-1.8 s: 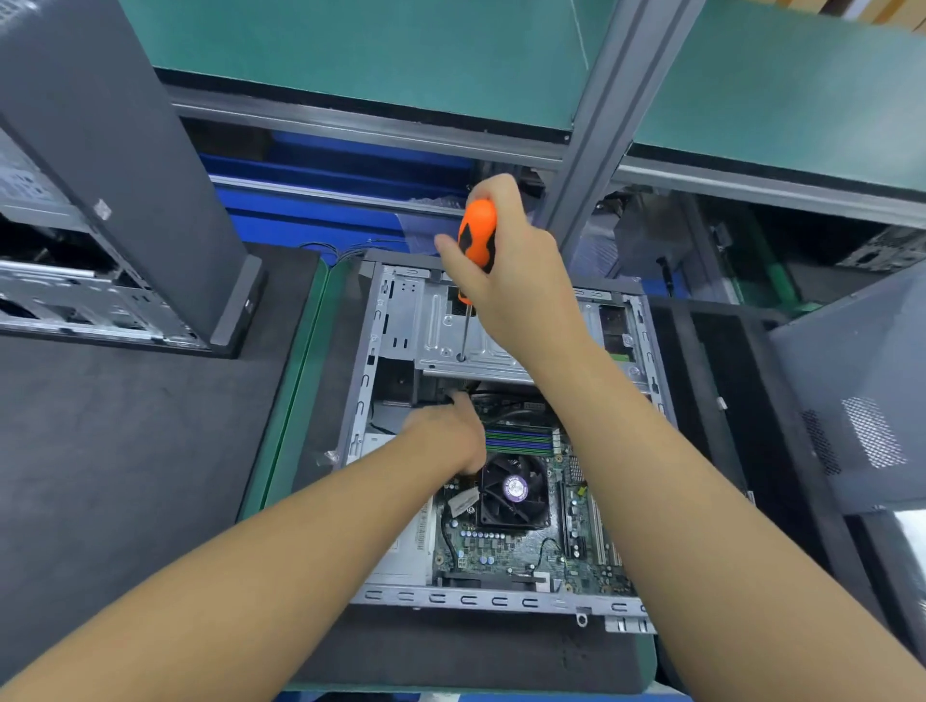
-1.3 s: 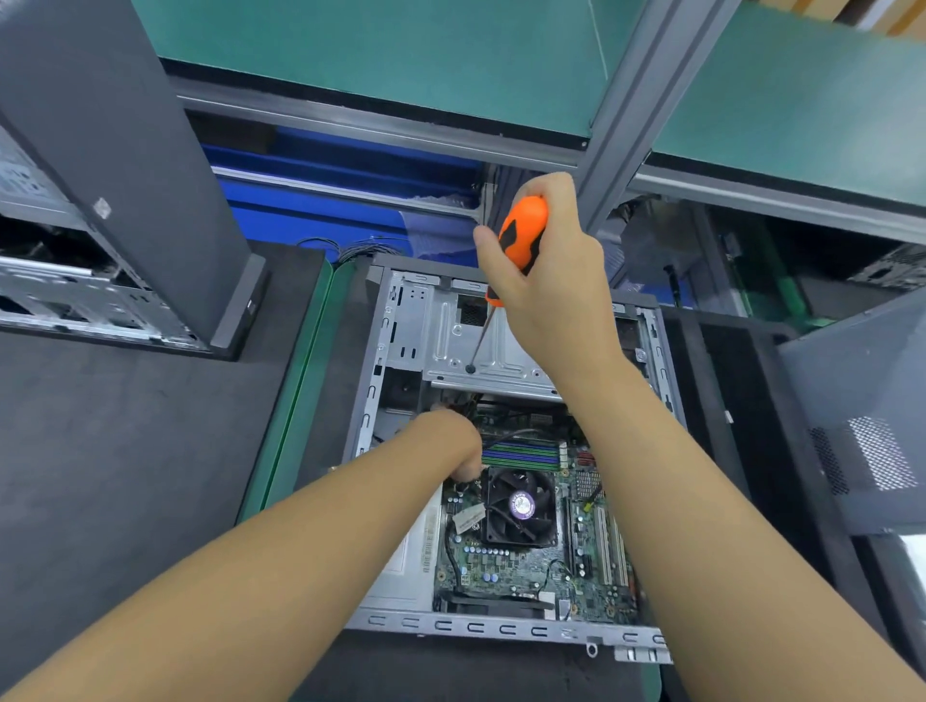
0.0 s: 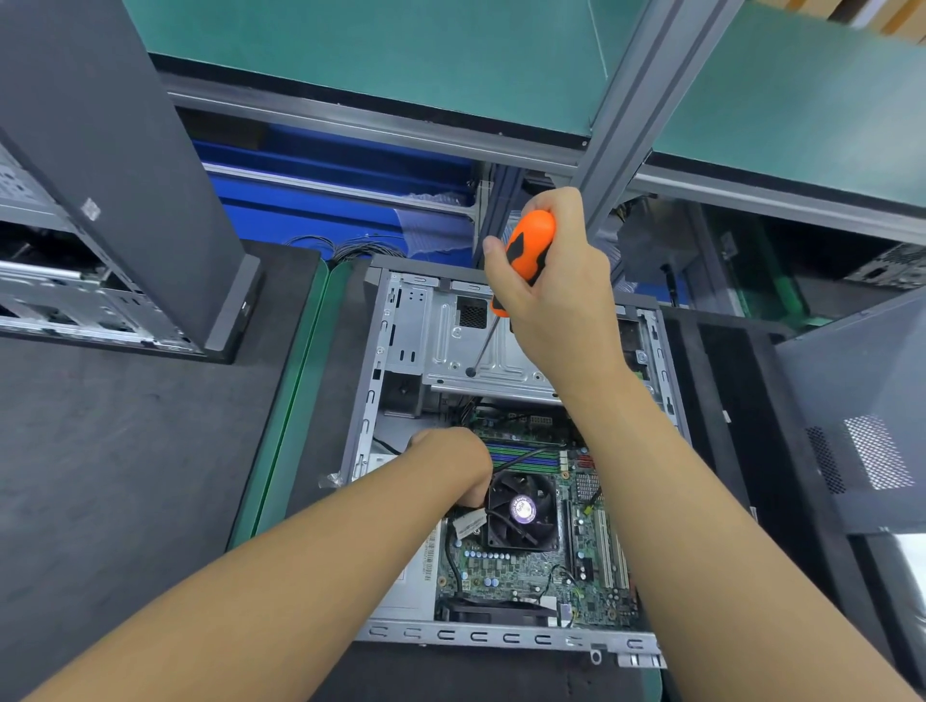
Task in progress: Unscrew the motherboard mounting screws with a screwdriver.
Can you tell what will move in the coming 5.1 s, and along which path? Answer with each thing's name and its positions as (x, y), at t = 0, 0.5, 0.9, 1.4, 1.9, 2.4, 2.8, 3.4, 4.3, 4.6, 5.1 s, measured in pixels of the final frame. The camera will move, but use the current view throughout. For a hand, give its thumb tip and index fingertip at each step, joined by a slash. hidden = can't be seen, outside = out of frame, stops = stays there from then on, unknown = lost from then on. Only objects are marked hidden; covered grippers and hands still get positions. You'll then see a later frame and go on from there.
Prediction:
orange and black screwdriver: (502, 300) (505, 301) (497, 299) (504, 299) (492, 299) (495, 299) (498, 299) (499, 291) (501, 276) (504, 283) (498, 289)
left hand: (462, 490)/(442, 481) (460, 487)/(445, 473) (456, 484)/(445, 470) (456, 484)/(443, 479) (467, 485)/(450, 480) (474, 482)/(456, 460) (466, 477)/(457, 473) (518, 313)/(510, 311) (520, 303)/(525, 269) (516, 312)/(504, 282) (511, 307)/(507, 279)
right hand: (492, 235)/(522, 225) (492, 237)/(526, 228) (480, 237)/(515, 225) (489, 233)/(524, 222) (456, 240)/(515, 236) (492, 240)/(481, 217) (476, 211)/(491, 230) (463, 212)/(485, 230) (488, 223)/(501, 222) (468, 234)/(504, 219) (482, 249)/(497, 219)

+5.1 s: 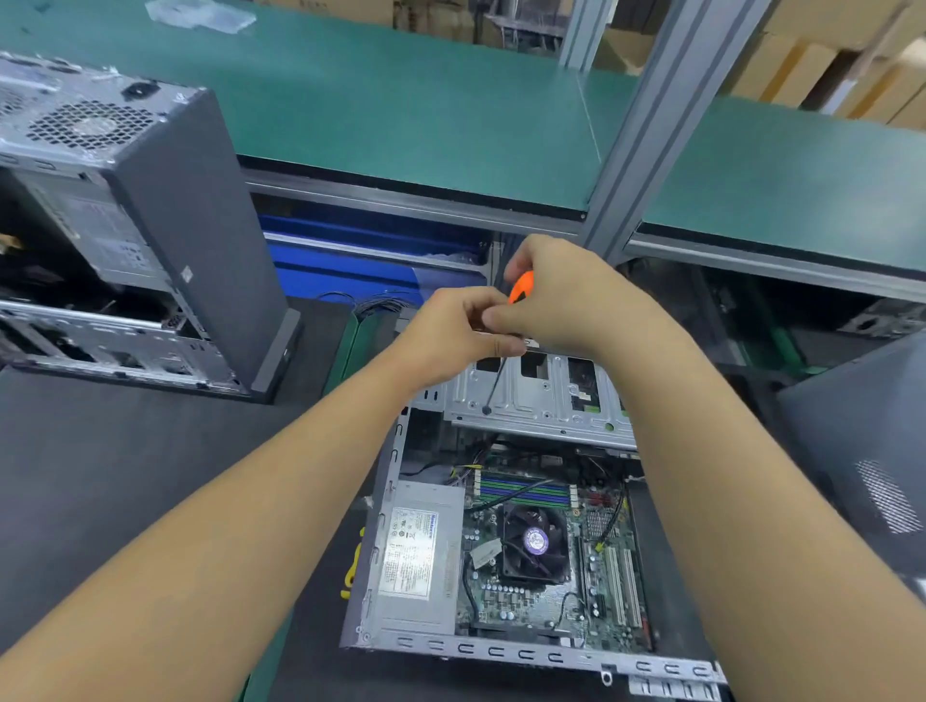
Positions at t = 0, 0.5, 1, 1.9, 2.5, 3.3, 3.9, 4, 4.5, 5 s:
orange and black screwdriver: (511, 336) (504, 335) (509, 328) (507, 338) (514, 347) (508, 338) (514, 328) (516, 326) (541, 319) (578, 296)
left hand: (522, 351)/(518, 328) (517, 356)/(513, 335) (520, 358)/(513, 337) (526, 351)/(530, 333) (508, 346)/(520, 333) (531, 358)/(515, 332) (467, 336)/(468, 331) (463, 339)/(466, 334) (436, 401)/(443, 410) (454, 456)/(451, 463)
right hand: (497, 304)/(509, 280) (507, 308)/(486, 291) (501, 300)/(493, 284) (509, 282)/(514, 282) (513, 284)/(509, 262) (489, 286)/(519, 273) (493, 285)/(534, 267) (496, 281)/(539, 262) (532, 265)/(578, 247) (582, 221)/(639, 200)

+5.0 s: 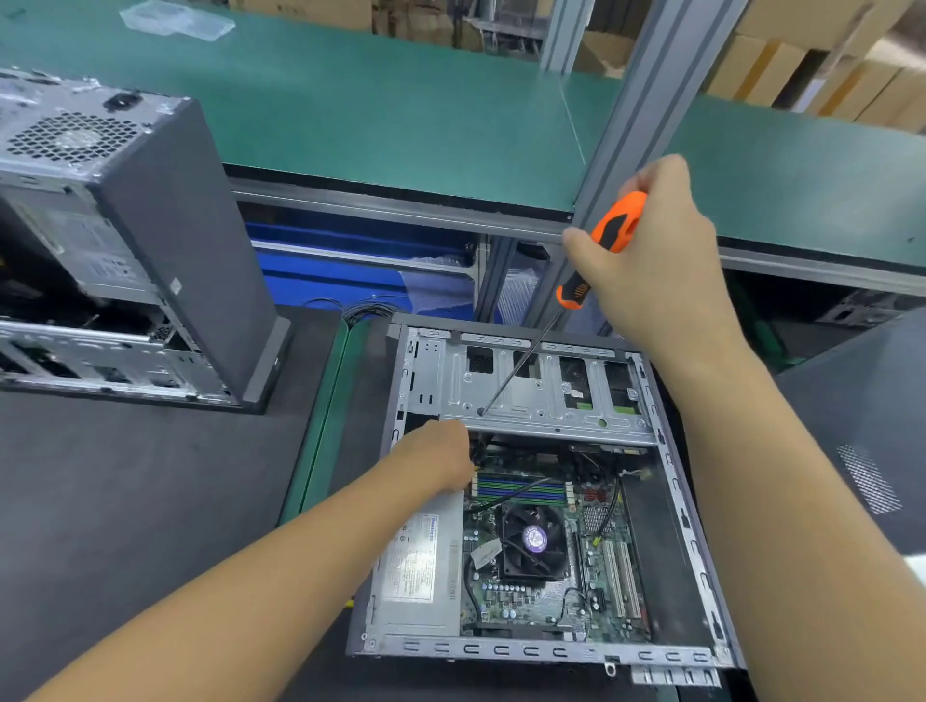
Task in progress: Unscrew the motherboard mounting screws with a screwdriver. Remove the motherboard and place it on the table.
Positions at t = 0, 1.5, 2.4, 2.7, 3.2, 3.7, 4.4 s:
orange and black screwdriver: (570, 297) (694, 307) outside outside outside (907, 511) (244, 543)
left hand: (450, 459)/(448, 465) (504, 444)/(516, 462) (737, 559)/(768, 565) (799, 621)/(807, 629) (740, 616)/(749, 623) (809, 508)/(853, 490) (334, 497)/(351, 444)
right hand: (571, 224)/(626, 202) (698, 198)/(764, 187) outside outside outside (854, 528)/(889, 563) (330, 529)/(306, 482)

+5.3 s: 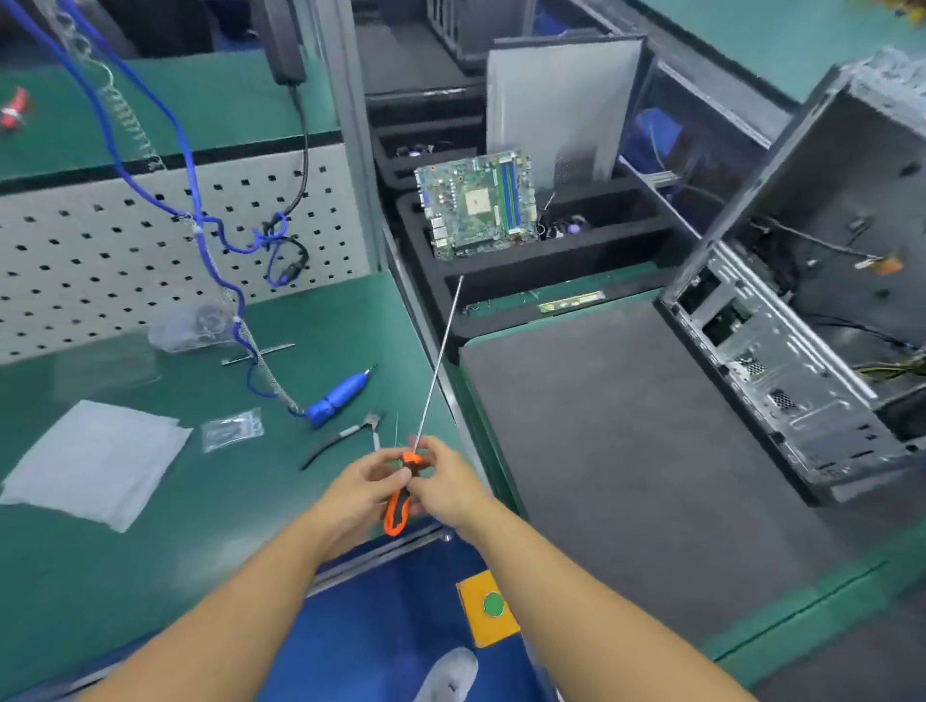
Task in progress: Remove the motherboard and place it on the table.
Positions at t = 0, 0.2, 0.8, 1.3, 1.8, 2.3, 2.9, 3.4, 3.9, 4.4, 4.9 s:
orange and black screwdriver: (417, 444) (374, 447) (373, 418) (398, 470) hidden hidden hidden hidden hidden hidden hidden
left hand: (410, 473)/(420, 460) (374, 470)/(377, 459) (383, 444)/(372, 430) (547, 441)/(551, 446) outside outside outside outside outside outside outside
right hand: (413, 482)/(405, 447) (385, 498)/(384, 453) (425, 496)/(419, 471) (588, 502)/(567, 488) outside outside outside outside outside outside outside

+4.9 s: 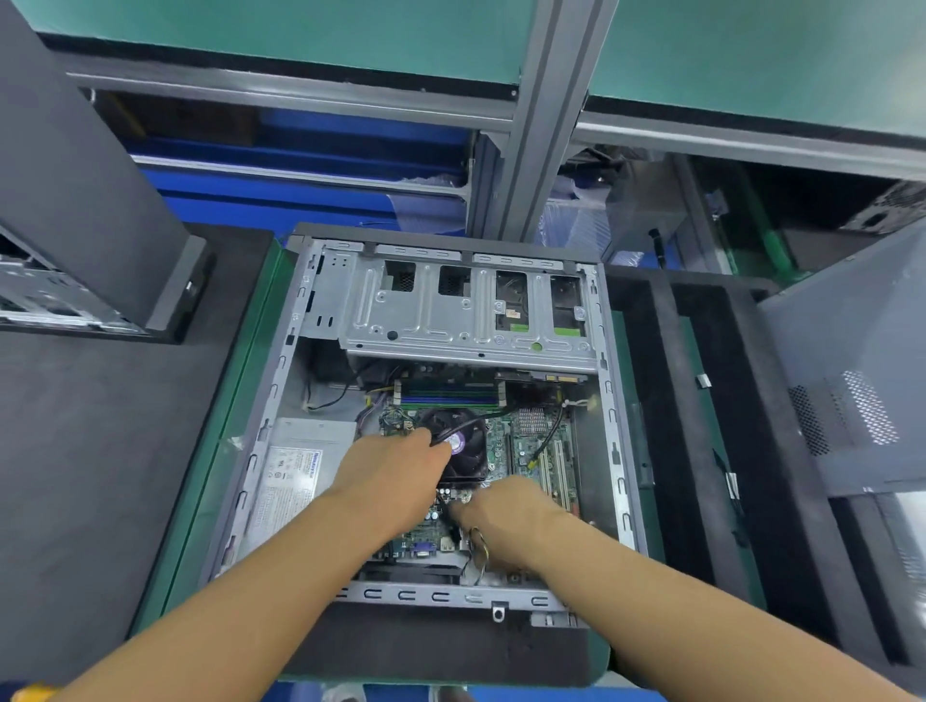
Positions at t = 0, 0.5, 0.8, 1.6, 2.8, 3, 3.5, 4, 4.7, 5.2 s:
green motherboard with CPU fan: (472, 466) (470, 471) (471, 472) (469, 471) (463, 445) (462, 439) (463, 436) (470, 435) (470, 441) (465, 447)
left hand: (418, 465)/(434, 450) (385, 389)/(394, 408) (376, 406)/(371, 394) (349, 398)/(347, 402) (338, 409)/(331, 408) (340, 412)/(329, 411) (385, 388)/(370, 396) (376, 391)/(361, 413) (367, 401)/(357, 385) (378, 405)/(366, 390)
right hand: (480, 527)/(464, 497) (479, 555)/(458, 513) (476, 554)/(464, 516) (477, 554)/(463, 515) (455, 522)/(466, 498) (459, 513)/(471, 494) (462, 505)/(474, 485) (454, 489)/(482, 467) (445, 477)/(478, 475) (449, 487)/(475, 489)

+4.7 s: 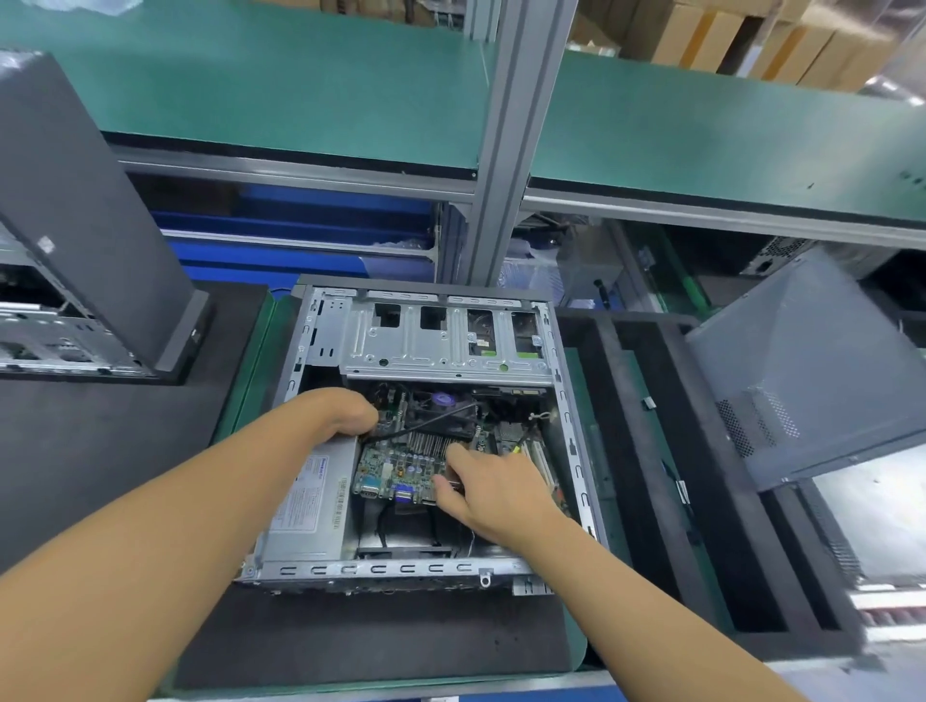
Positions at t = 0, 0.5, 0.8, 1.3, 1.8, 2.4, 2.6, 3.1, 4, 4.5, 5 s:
green motherboard with CPU fan: (453, 441) (450, 445) (449, 453) (433, 448) (437, 429) (449, 470) (429, 487) (469, 468) (519, 407) (688, 414) (759, 478)
left hand: (361, 422)/(350, 412) (371, 424)/(358, 415) (370, 411)/(357, 408) (366, 413)/(361, 434) (374, 412)/(363, 416) (363, 393)/(351, 409) (356, 403)/(339, 413) (374, 315)/(336, 357) (438, 331)/(440, 349) (602, 341)/(598, 342) (667, 413)/(665, 409)
right hand: (434, 472)/(461, 471) (438, 478)/(459, 480) (437, 481)/(460, 487) (429, 462)/(453, 471) (429, 442)/(472, 462) (433, 396)/(496, 445) (404, 408)/(481, 462) (401, 410)/(512, 459) (471, 516)/(554, 487) (734, 508)/(748, 478) (783, 576)/(809, 554)

